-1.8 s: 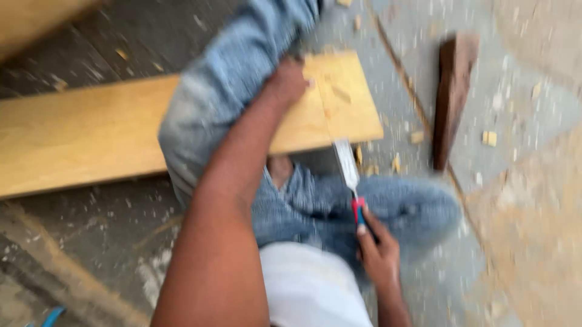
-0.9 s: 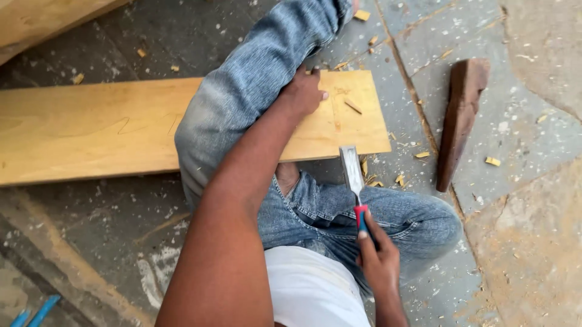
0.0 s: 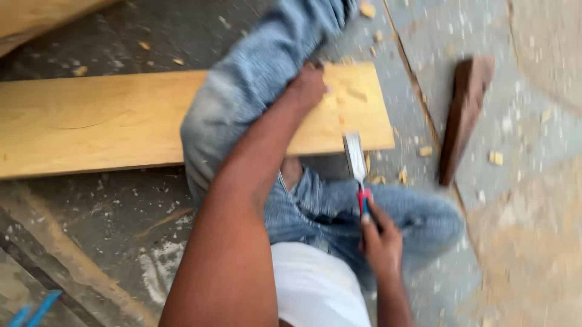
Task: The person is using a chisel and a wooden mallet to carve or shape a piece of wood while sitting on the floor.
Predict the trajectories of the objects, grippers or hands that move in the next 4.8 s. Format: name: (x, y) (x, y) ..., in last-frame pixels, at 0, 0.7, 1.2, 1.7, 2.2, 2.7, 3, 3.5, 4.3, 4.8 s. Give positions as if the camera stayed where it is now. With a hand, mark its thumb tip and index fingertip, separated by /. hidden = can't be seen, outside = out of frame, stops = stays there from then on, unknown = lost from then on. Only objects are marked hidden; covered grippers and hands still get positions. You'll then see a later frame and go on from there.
chisel with red and blue handle: (362, 187) (358, 183) (359, 188) (362, 193) (354, 143) (351, 171) (353, 174) (359, 179) (351, 135) (352, 146)
left hand: (330, 92)/(318, 64) (328, 101)/(315, 76) (329, 96)/(316, 68) (327, 88)/(315, 64) (332, 90)/(319, 75) (324, 93)/(312, 64) (321, 72)/(310, 50) (327, 82)/(316, 60) (327, 86)/(316, 60) (327, 89)/(314, 62)
right hand: (364, 228)/(368, 209) (359, 211)/(364, 192) (360, 215)/(364, 198) (364, 227)/(368, 208) (356, 183)/(359, 167) (354, 200)/(358, 181) (354, 202)/(359, 184) (362, 210)/(365, 193) (356, 173)/(356, 159) (353, 177)/(359, 158)

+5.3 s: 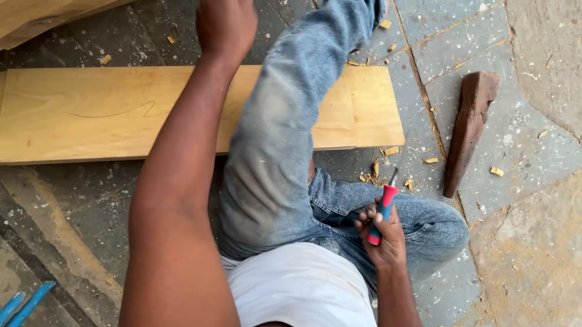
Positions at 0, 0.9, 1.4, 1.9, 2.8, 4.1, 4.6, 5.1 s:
chisel with red and blue handle: (391, 184) (380, 168) (463, 225) (454, 223) (438, 213) (475, 153) hidden hidden
long light wooden plank: (182, 111) (171, 117) (147, 123) (128, 118) (158, 167) stops
right hand: (375, 215)/(377, 198) (355, 186)/(362, 175) (413, 240)/(427, 223) (404, 244)/(422, 225) (450, 203)/(424, 180) (543, 141)/(502, 113) (429, 138)/(421, 115) (409, 121)/(402, 110)

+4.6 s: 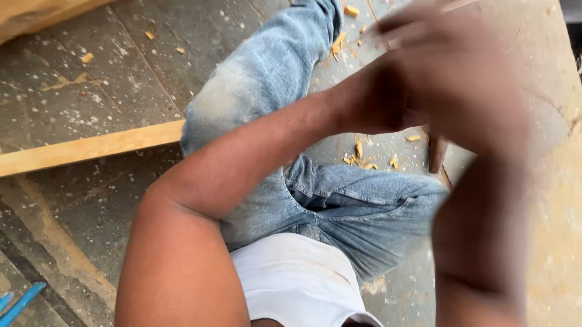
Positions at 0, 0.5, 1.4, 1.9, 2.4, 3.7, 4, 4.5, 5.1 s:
chisel with red and blue handle: hidden hidden hidden hidden hidden (473, 180) (470, 182) (439, 166) (465, 158)
long light wooden plank: (164, 134) (164, 134) (164, 134) (164, 134) (164, 134) (164, 135) (161, 138) (159, 139) (214, 139)
left hand: (432, 120)/(436, 101) (418, 118)/(422, 102) (394, 114)/(410, 96) (402, 114)/(404, 101) (392, 113)/(404, 97) (188, 147)/(190, 120) (190, 146)/(182, 140) (193, 162)/(188, 148) (206, 56)/(200, 49)
right hand: (392, 83)/(384, 66) (375, 73)/(371, 67) (375, 67)/(364, 58) (385, 57)/(375, 47) (369, 62)/(363, 55) (470, 179)/(471, 175) (466, 180)/(464, 177) (448, 172)/(435, 163) (469, 167)/(468, 145)

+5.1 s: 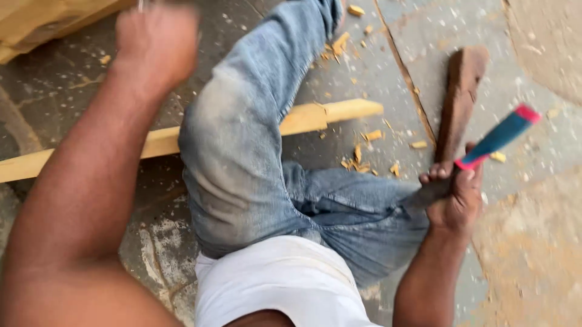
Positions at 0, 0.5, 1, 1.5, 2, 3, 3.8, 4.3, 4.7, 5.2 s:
chisel with red and blue handle: (464, 165) (460, 110) (431, 96) hidden hidden hidden hidden (388, 137) (389, 130) (385, 116)
left hand: (198, 56)/(193, 49) (496, 156)/(495, 115) (474, 140)/(453, 102) (440, 135)/(442, 113) (424, 149)/(426, 133) (410, 138)/(426, 124) (399, 136)/(412, 122) (401, 139)/(414, 128) (404, 141)/(408, 126) (403, 140)/(418, 118)
right hand: (467, 175)/(469, 151) (420, 144)/(446, 124) (541, 140)/(555, 134) (375, 60)/(372, 53) (363, 95)/(357, 82) (359, 83)/(346, 75) (346, 89)/(338, 72) (353, 86)/(342, 78) (357, 87)/(344, 74) (353, 88)/(344, 79)

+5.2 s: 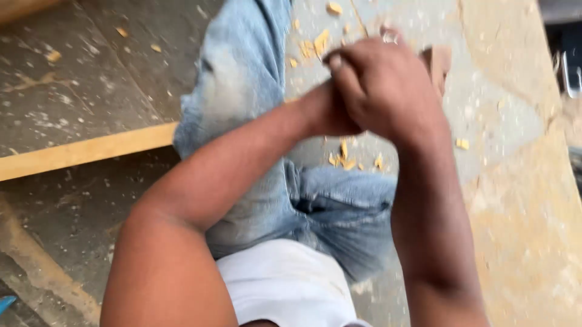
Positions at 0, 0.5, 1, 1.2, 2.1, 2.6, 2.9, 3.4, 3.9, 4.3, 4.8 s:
chisel with red and blue handle: (381, 89) (378, 73) (411, 80) (376, 78) (367, 96) (375, 93) (408, 102) (416, 97) (376, 104) (377, 101) (423, 98)
long light wooden plank: (152, 130) (152, 130) (152, 130) (100, 135) (113, 103) (116, 99) (123, 93) (154, 67) (156, 89) (140, 100) (149, 95)
left hand: (401, 113)/(417, 88) (410, 86)/(405, 62) (207, 30)/outside (133, 147)/(102, 99) (132, 119)/(134, 92) (143, 121)/(146, 85) (142, 123)/(147, 83) (140, 115)/(146, 68) (161, 135)/(158, 95) (177, 150)/(167, 106) (189, 130)/(175, 100)
right hand: (364, 54)/(352, 46) (364, 73)/(361, 47) (387, 79)/(396, 58) (360, 82)/(362, 73) (348, 98)/(363, 76) (358, 90)/(369, 80) (397, 95)/(400, 92) (410, 92)/(404, 90) (364, 101)/(369, 100) (363, 95)/(367, 96) (422, 94)/(414, 78)

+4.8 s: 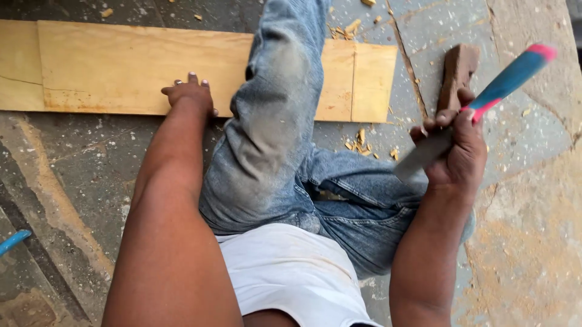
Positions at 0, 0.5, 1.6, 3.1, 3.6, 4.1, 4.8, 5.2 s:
chisel with red and blue handle: (468, 116) (437, 121) (425, 69) (401, 50) (414, 151) (407, 155) (404, 154) (401, 151)
long light wooden plank: (186, 71) (211, 84) (194, 86) (178, 85) (200, 105) stops
dark brown wooden mallet: (453, 91) (453, 91) (453, 91) (453, 91) (442, 118) (458, 133) (562, 307) (524, 195)
left hand: (216, 112)/(205, 80) (428, 68)/(404, 20) (450, 79)/(443, 49) (430, 58)/(419, 22) (470, 170)/(483, 144) (454, 152)/(457, 147) (438, 152)/(444, 148) (437, 151)/(443, 146)
right hand: (469, 112)/(462, 95) (422, 121)/(441, 104) (373, 120)/(373, 126) (358, 122)/(370, 110) (445, 154)/(443, 148) (443, 165)/(452, 165) (565, 269)/(572, 261) (492, 231)/(506, 220)

